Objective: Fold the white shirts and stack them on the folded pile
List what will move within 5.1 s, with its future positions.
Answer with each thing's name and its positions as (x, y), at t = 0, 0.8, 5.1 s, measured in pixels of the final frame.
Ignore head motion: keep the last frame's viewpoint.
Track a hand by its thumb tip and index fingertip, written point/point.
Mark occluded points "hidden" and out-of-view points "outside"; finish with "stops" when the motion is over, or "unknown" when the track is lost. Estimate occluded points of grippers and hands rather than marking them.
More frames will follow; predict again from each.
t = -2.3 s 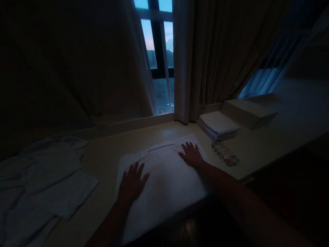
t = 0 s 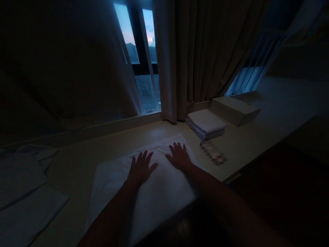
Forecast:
left hand: (157, 165)/(152, 153) outside unknown
right hand: (167, 155)/(171, 146) (210, 195)/(197, 185) (203, 162)/(203, 155)

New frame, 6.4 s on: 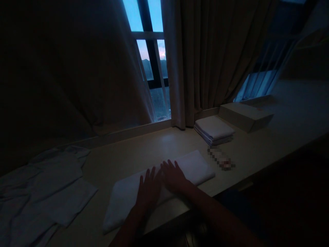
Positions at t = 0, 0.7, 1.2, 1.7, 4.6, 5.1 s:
right hand: (162, 178)/(161, 167) (175, 172)/(178, 159) (187, 164)/(194, 154) (186, 165)/(194, 155) (191, 169)/(192, 162) (191, 170)/(192, 162)

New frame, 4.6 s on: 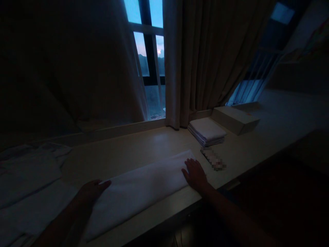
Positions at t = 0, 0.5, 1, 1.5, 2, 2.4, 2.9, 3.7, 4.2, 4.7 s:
white shirt: hidden (147, 186) (149, 186) (151, 187) (156, 186) (158, 186) (158, 184) (162, 182) stops
right hand: (184, 170)/(185, 162) (185, 170)/(185, 163) (185, 171)/(186, 163) (186, 170)/(186, 162) (154, 203)/(159, 182) (158, 200)/(161, 182) (157, 200)/(159, 182) (157, 196)/(160, 180) unknown

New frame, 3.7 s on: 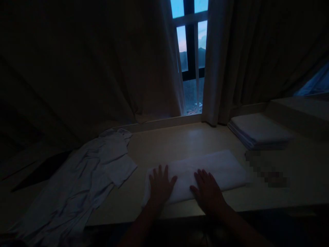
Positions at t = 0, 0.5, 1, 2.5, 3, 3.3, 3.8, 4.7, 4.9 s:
left hand: (176, 177)/(167, 166) (168, 176)/(159, 168) (167, 176)/(157, 167) (168, 175)/(158, 167) (168, 175)/(157, 167) (168, 175)/(158, 167) (195, 176)/(190, 163) (170, 178)/(163, 168) (172, 178)/(163, 168)

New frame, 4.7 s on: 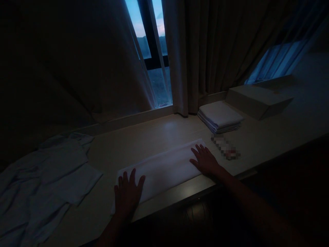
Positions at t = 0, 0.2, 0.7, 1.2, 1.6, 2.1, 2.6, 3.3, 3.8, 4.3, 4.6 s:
left hand: (142, 178)/(134, 170) (143, 178)/(133, 170) (143, 179)/(133, 170) (142, 179)/(133, 170) (142, 178)/(133, 170) (166, 168)/(160, 158) (136, 176)/(134, 166) stops
right hand: (191, 160)/(192, 149) (189, 158)/(192, 148) (159, 171)/(160, 157) (185, 153)/(192, 143) (188, 152)/(195, 142) (188, 152)/(195, 142) (188, 152)/(195, 142) (168, 168)/(168, 153) (168, 168)/(168, 155) (160, 180)/(160, 161) (163, 179)/(161, 161)

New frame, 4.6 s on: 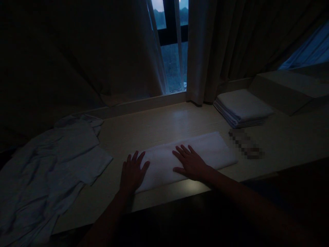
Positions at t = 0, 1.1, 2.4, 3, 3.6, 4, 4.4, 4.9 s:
left hand: (147, 163)/(144, 152) (147, 163)/(144, 152) (163, 160)/(162, 149) (161, 161)/(159, 150) (143, 163)/(141, 153) stops
right hand: (175, 171)/(174, 152) (200, 150)/(201, 139) unknown

